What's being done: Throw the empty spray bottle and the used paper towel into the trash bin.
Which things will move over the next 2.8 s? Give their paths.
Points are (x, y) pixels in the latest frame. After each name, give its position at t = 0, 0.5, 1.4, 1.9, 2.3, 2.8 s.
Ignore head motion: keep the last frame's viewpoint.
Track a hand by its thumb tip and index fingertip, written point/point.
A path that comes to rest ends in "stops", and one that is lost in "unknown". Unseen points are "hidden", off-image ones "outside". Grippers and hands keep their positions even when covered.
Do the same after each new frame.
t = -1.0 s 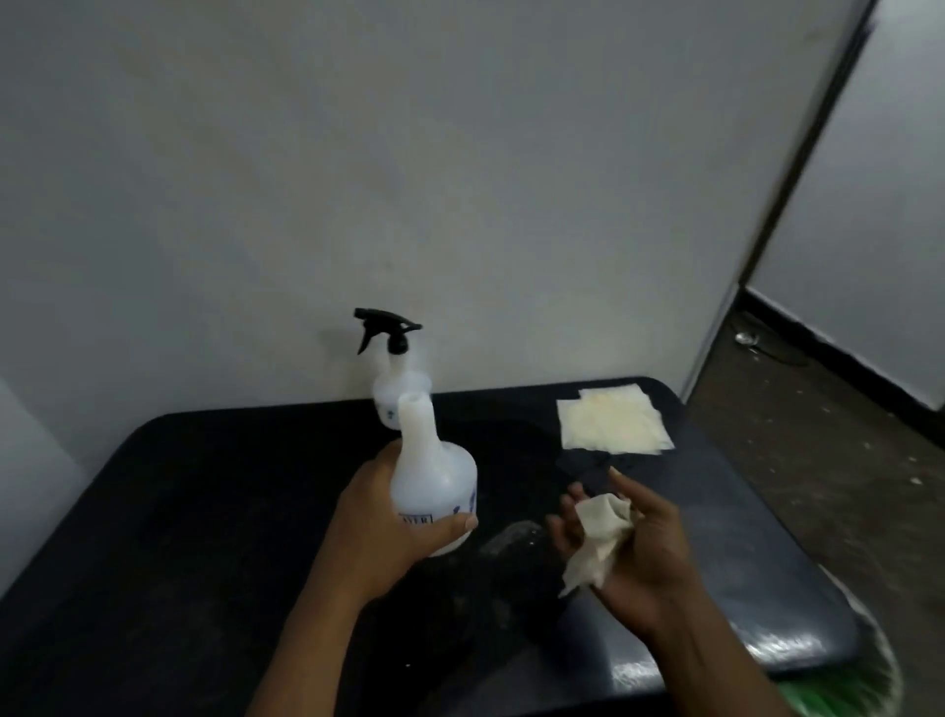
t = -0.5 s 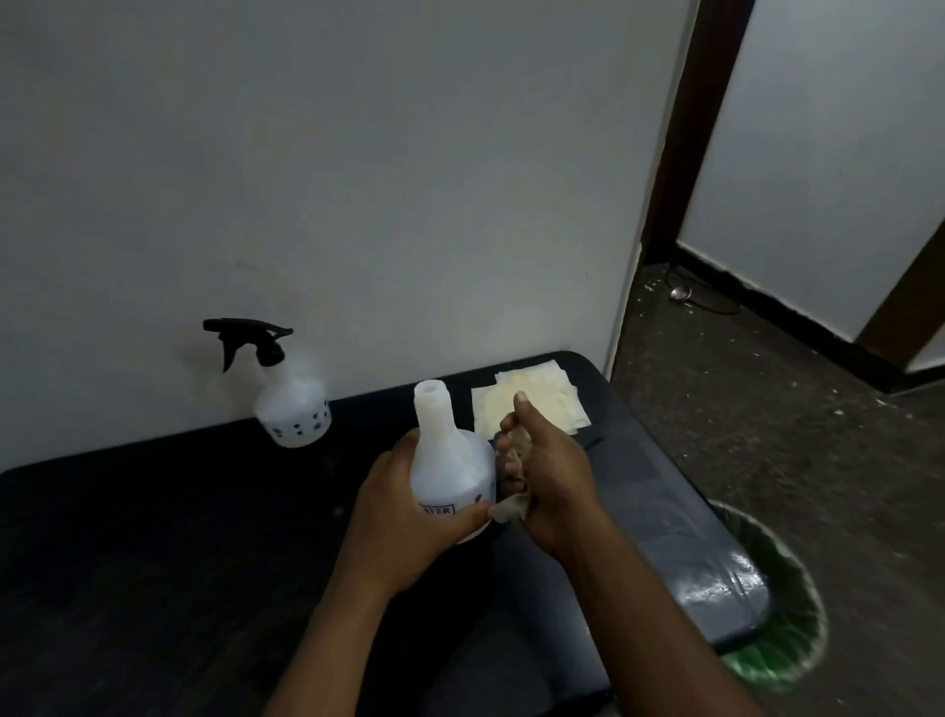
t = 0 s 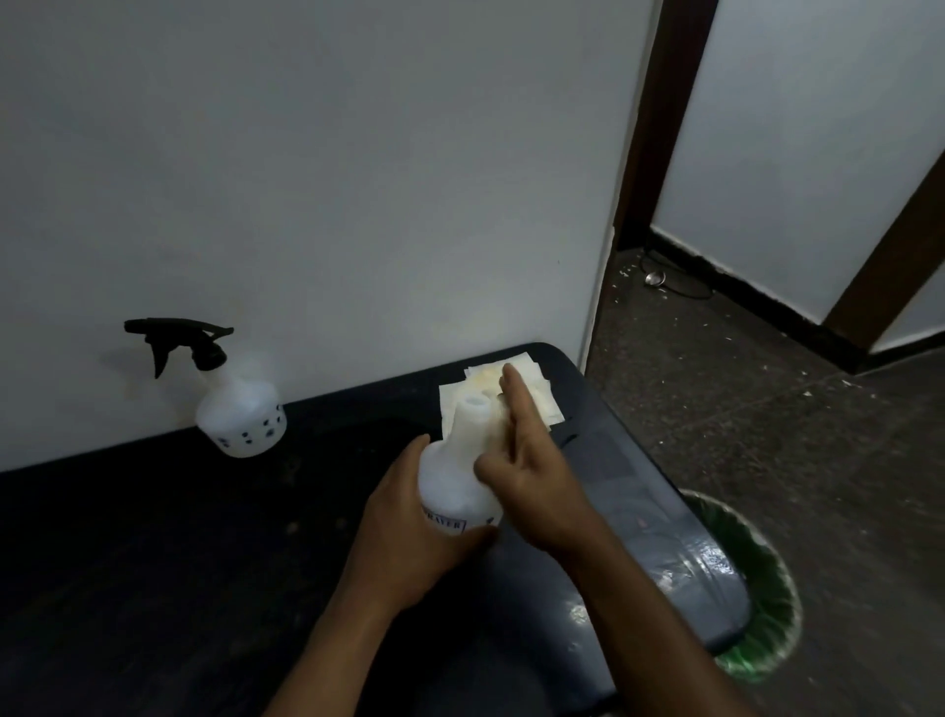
white bottle without spray head: (461, 472) (447, 477) (648, 448) (823, 538) (832, 557) (866, 635)
left hand: (505, 533)/(445, 433) (509, 537)/(437, 427) (501, 501)/(444, 420) (501, 471)/(462, 421) (746, 459)/(723, 406) (828, 486)/(800, 435)
right hand: (478, 468)/(500, 366) (453, 425)/(457, 414) (651, 363)/(670, 367) (761, 483)/(775, 488) (762, 506)/(780, 505) (780, 485)/(817, 479)

